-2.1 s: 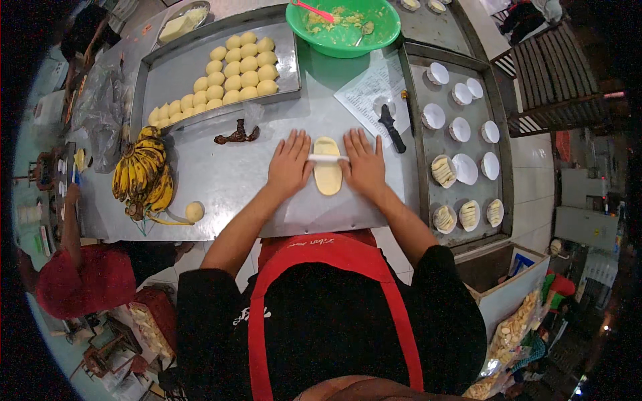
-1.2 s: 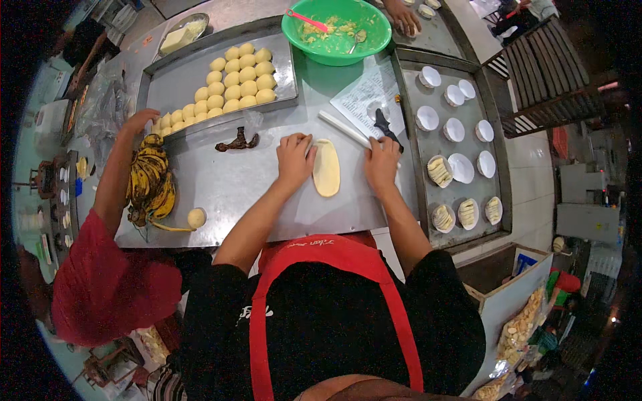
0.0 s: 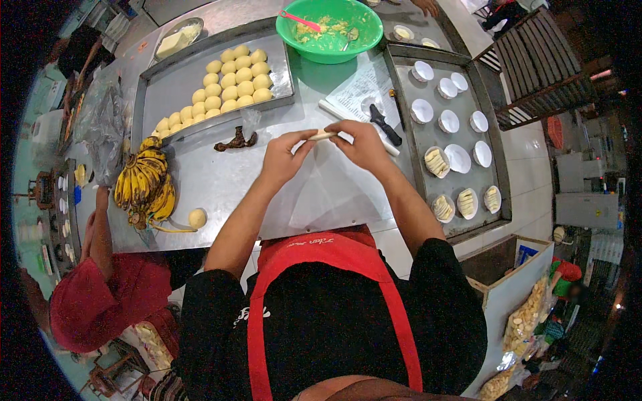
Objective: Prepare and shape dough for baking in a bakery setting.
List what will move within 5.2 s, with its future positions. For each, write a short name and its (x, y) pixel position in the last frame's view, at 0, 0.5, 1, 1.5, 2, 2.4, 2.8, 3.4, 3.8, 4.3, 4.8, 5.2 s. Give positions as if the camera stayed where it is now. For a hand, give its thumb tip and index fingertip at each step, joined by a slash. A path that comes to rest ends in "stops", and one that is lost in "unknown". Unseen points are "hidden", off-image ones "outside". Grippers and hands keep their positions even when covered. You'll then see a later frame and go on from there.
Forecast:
piece of yellow dough: (321, 136) (325, 159) stops
black-handled wheel cutter: (381, 122) (381, 122) (384, 116) (327, 155) (322, 155) (332, 169) (335, 188) (341, 179) (343, 182) (348, 181) (359, 151) (372, 147)
left hand: (311, 144)/(312, 133) (321, 195)/(325, 178) (336, 207)/(344, 177) (313, 181)/(317, 156) unknown
right hand: (333, 140)/(329, 132) (342, 189)/(333, 179) (388, 124)/(390, 113) (332, 161)/(337, 141) (327, 161)/(334, 142) (339, 176)/(341, 158) (339, 193)/(341, 177) (344, 184)/(345, 168) (345, 188)/(346, 171) (349, 184)/(352, 168) (361, 164)/(357, 145) (331, 142)/(329, 135)

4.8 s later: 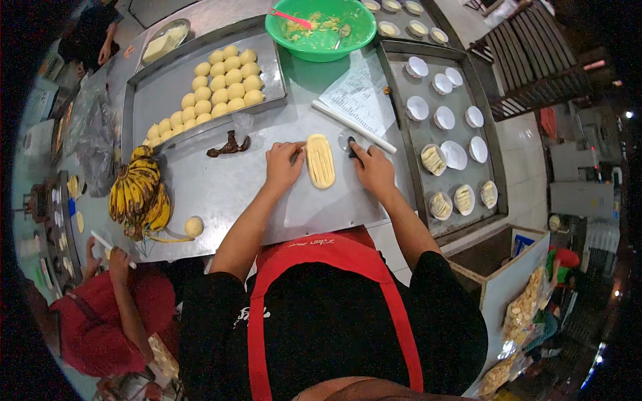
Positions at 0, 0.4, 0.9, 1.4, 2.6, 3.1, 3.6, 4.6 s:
piece of yellow dough: (320, 161) (320, 162) (322, 167) (320, 163) (319, 161) (316, 169) (346, 184) (450, 158)
black-handled wheel cutter: (355, 151) (369, 144) stops
left hand: (303, 155)/(305, 146) (308, 141)/(306, 134) (307, 174)/(312, 165) (316, 181)/(316, 175) (305, 158)/(310, 148) (304, 167)/(305, 156) (327, 163)/(345, 169) (455, 139)/(447, 151)
right hand: (357, 163)/(353, 145) (325, 142)/(323, 135) (336, 171)/(332, 162) (334, 179)/(332, 171) (330, 156)/(320, 149) (325, 173)/(318, 163) (366, 206)/(373, 185) (460, 156)/(451, 159)

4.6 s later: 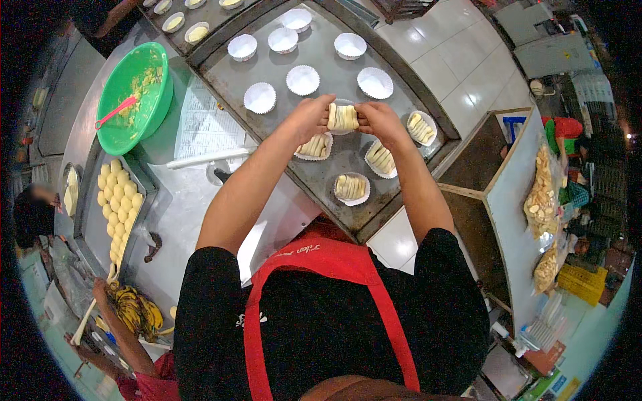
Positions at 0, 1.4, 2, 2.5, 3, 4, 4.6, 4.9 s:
white rolling pin: (213, 156) (213, 156) (213, 156) (213, 156) (213, 156) (191, 203) (186, 239) (182, 233)
piece of yellow dough: (173, 312) (173, 312) (173, 312) (172, 312) (180, 313) (179, 258) (169, 272) (169, 272)
black-handled wheel cutter: (223, 175) (223, 175) (223, 175) (230, 179) (260, 202) (241, 216) stops
left hand: (334, 93)/(338, 107) (348, 87)/(338, 90) (191, 233)/(189, 225) (178, 296)/(164, 293) (194, 305)/(184, 306) (232, 234)/(203, 218) (204, 221)/(188, 206) (198, 205)/(177, 193)
right hand: (356, 106)/(351, 111) (360, 119)/(358, 111) (317, 170)/(319, 172) (256, 181)/(253, 166) (293, 199)/(290, 185) (236, 187)/(230, 175) (226, 197)/(213, 175) (214, 183)/(203, 161)

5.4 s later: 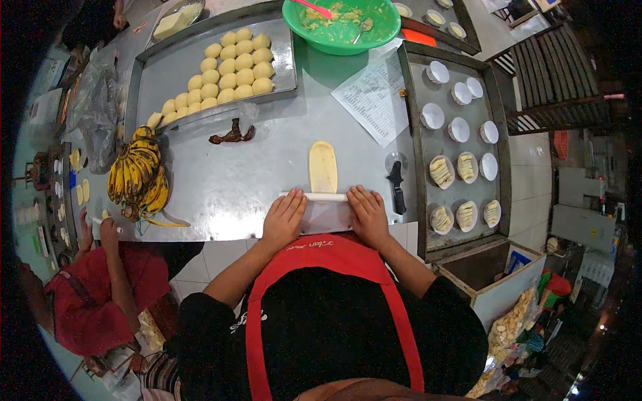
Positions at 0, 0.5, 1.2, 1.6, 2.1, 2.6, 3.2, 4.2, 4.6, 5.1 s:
white rolling pin: (325, 196) (327, 154) (348, 135) (357, 122) stops
piece of yellow dough: (323, 168) (323, 168) (323, 168) (326, 176) (326, 187) (336, 147) (336, 156) (331, 152) stops
black-handled wheel cutter: (397, 183) (397, 183) (397, 183) (397, 183) (397, 183) (397, 183) (397, 180) (324, 152) (325, 178) (329, 173)
left hand: (297, 217)/(303, 197) (304, 148)/(302, 126) (310, 161)/(312, 144) (317, 151)/(318, 140) (315, 168)/(317, 157) (323, 159)/(326, 148) (327, 173)/(330, 145) (321, 178)/(327, 161) stops
right hand: (353, 210)/(350, 191) (346, 146)/(351, 125) (364, 154)/(368, 142) (330, 150)/(327, 138) (334, 171)/(331, 161) (344, 155)/(340, 147) (395, 191)/(408, 173) (334, 157)/(343, 140) (334, 188)/(343, 168) (336, 180)/(343, 161)

